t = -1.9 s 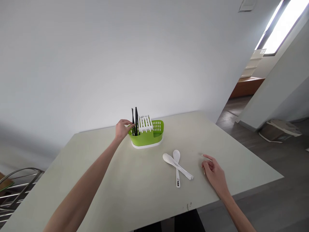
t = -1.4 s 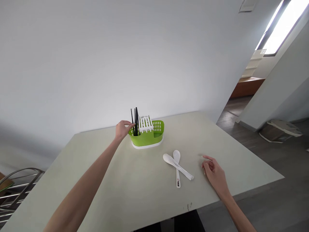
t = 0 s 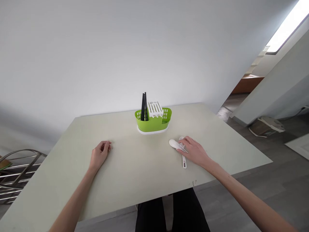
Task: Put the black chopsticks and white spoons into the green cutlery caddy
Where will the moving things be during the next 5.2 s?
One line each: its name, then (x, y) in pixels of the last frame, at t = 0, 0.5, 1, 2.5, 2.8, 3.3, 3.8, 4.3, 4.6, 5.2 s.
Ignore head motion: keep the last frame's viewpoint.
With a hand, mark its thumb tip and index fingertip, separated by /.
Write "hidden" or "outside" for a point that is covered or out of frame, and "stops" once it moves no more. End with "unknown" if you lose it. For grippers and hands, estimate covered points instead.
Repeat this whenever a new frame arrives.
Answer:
white spoon: (180, 148) (176, 146) (168, 130) (135, 117) stops
white spoon: hidden hidden (181, 151) (181, 151) (181, 151) (184, 148) (173, 140) (144, 110) (136, 117) (137, 122)
right hand: (180, 148)/(180, 145) (179, 148)/(179, 149) (166, 132)/(169, 137) (133, 121)/(137, 116) (151, 121)/(145, 118) (180, 146)/(178, 140) (174, 140)/(172, 141) (145, 105)/(144, 104) (138, 118)/(137, 114) (143, 126)/(138, 123)

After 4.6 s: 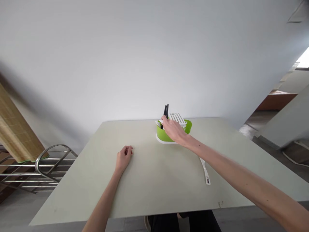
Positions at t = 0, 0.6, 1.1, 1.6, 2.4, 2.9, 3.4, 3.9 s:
white spoon: (205, 169) (205, 169) (205, 169) (204, 164) (182, 122) (170, 124) (167, 123) (163, 123)
right hand: (164, 125)/(162, 121) (166, 132)/(161, 129) (182, 145)/(174, 138) (204, 157)/(204, 152) (181, 118)/(180, 121) (170, 123)/(167, 123) (166, 128)/(164, 128) (168, 131)/(167, 128)

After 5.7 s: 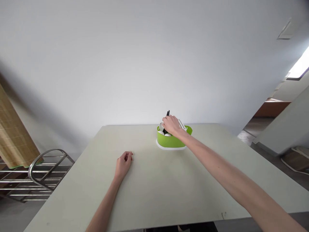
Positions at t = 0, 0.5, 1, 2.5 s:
right hand: (164, 122)/(164, 123) (157, 123)/(163, 129) (164, 119)/(166, 127) (209, 155)/(207, 146)

